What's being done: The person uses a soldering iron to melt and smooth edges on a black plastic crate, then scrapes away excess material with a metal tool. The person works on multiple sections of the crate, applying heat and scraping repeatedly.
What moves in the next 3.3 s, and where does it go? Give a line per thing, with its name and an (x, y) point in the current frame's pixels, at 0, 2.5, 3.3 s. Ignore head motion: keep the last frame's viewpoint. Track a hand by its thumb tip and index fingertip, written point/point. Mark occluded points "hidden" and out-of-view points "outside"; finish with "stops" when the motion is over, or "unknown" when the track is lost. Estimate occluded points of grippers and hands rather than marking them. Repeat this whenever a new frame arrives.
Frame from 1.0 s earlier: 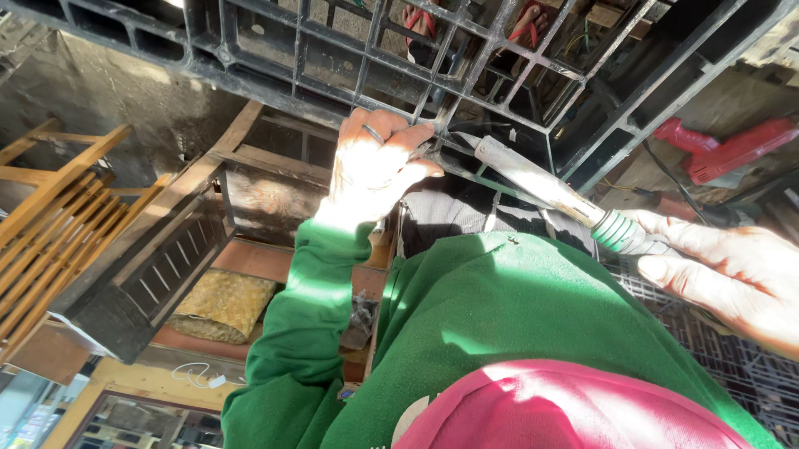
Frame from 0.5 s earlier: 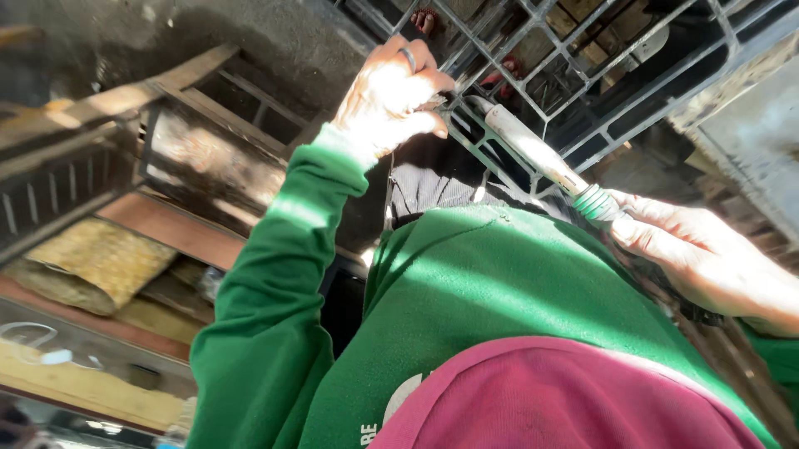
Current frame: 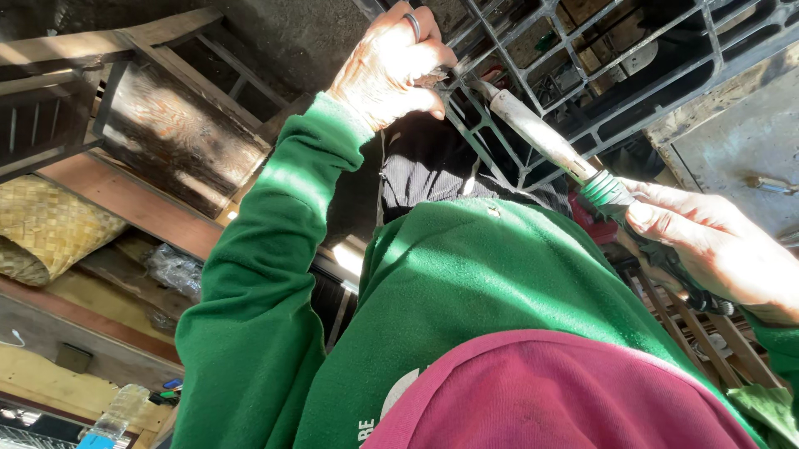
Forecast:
soldering iron with green collar: (587, 175) (559, 205) (474, 209)
right hand: (637, 217)/(608, 193) (570, 261)/(567, 215) (455, 261)/(492, 227)

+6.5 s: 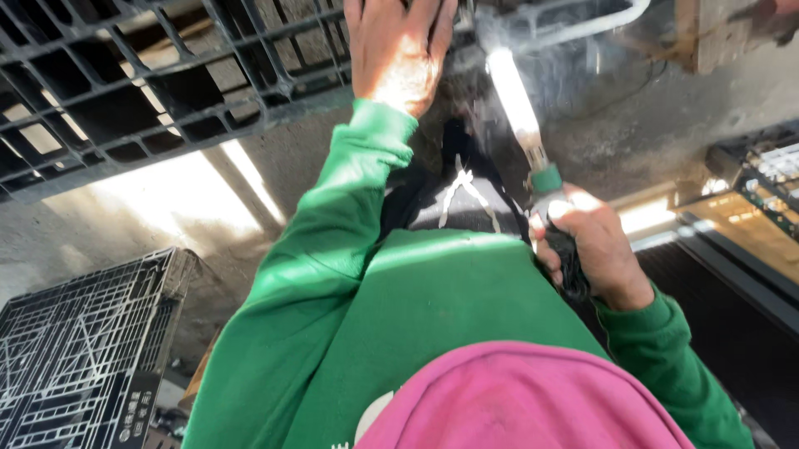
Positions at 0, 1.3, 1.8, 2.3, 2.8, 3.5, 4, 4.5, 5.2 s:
soldering iron with green collar: (538, 160) (566, 115) (545, 110) (564, 139) (529, 135) (535, 121) (533, 112) (537, 160) (504, 171)
right hand: (561, 212)/(538, 196) (587, 192)/(598, 117) (571, 173)/(557, 108) (590, 198)/(577, 169) (576, 209)/(556, 131) (595, 185)/(561, 115) (577, 177)/(552, 105) (571, 210)/(551, 216) (524, 223)/(502, 232)

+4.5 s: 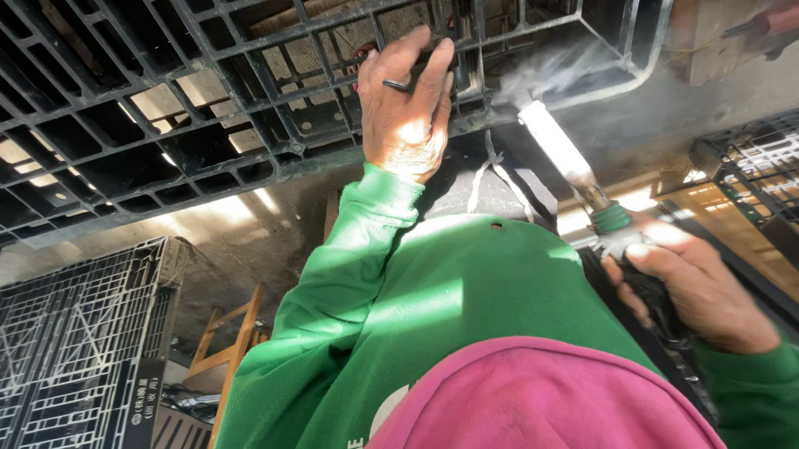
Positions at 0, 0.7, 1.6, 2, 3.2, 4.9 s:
soldering iron with green collar: (595, 200) (563, 213) (678, 178) (665, 177) (623, 151) (461, 190)
small gray rag: hidden hidden (533, 79) hidden (507, 160) (165, 85)
left hand: (446, 80)/(447, 46) outside (517, 95)/(519, 67) (508, 74)/(498, 70) (499, 157)/(513, 136) (193, 95)/(120, 34)
right hand: (635, 253)/(610, 254) (586, 265)/(563, 271) (685, 246)/(653, 215) (673, 238)/(641, 202) (638, 213)/(614, 208) (445, 264)/(457, 202)

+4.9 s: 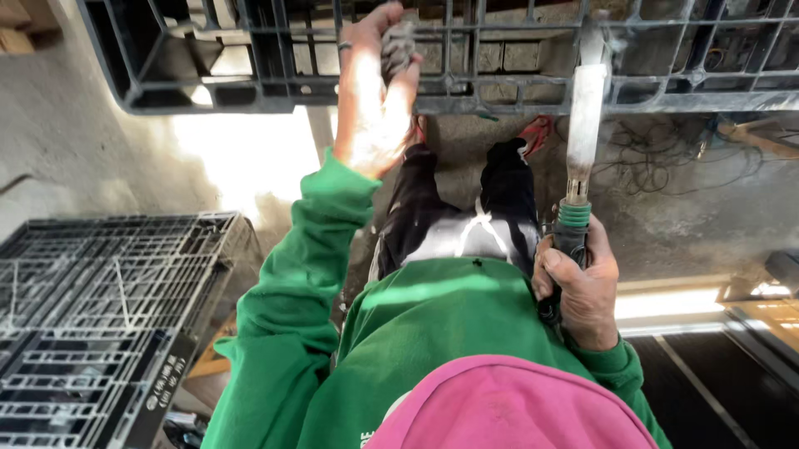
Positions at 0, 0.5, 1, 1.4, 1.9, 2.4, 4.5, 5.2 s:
soldering iron with green collar: (577, 192) (594, 187) (602, 198) (576, 224) (568, 211) (576, 209) (598, 210) (596, 207)
right hand: (548, 253)/(565, 206) (566, 247)/(578, 203) (597, 248)/(607, 204) (575, 269)/(599, 229) (574, 258)/(592, 220) (576, 249)/(596, 208) (615, 245)/(620, 206) (613, 244)/(618, 201)

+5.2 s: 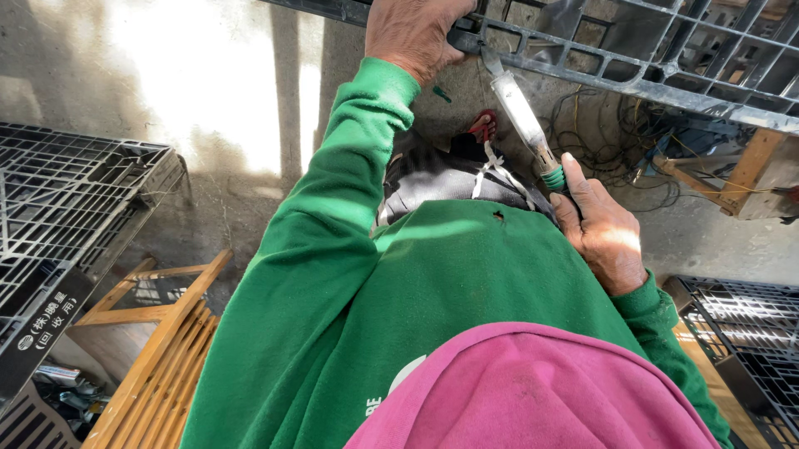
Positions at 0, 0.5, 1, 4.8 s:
soldering iron with green collar: (546, 158) (558, 164) (565, 163) (580, 119)
right hand: (553, 202)/(567, 154) (567, 207)/(581, 166) (570, 207)/(586, 159) (601, 162)/(607, 110)

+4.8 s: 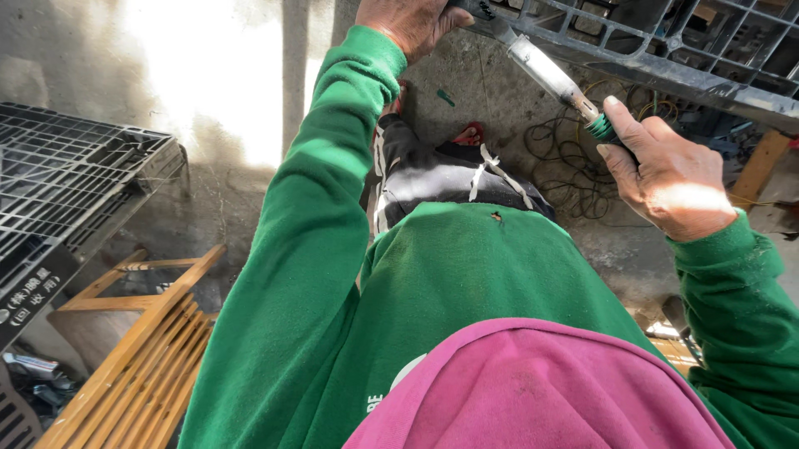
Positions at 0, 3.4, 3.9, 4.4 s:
soldering iron with green collar: (587, 111) (547, 154) (550, 174) (550, 166)
right hand: (604, 155)/(613, 103) (563, 199)/(550, 174) (570, 218)/(547, 207) (563, 211)/(536, 202)

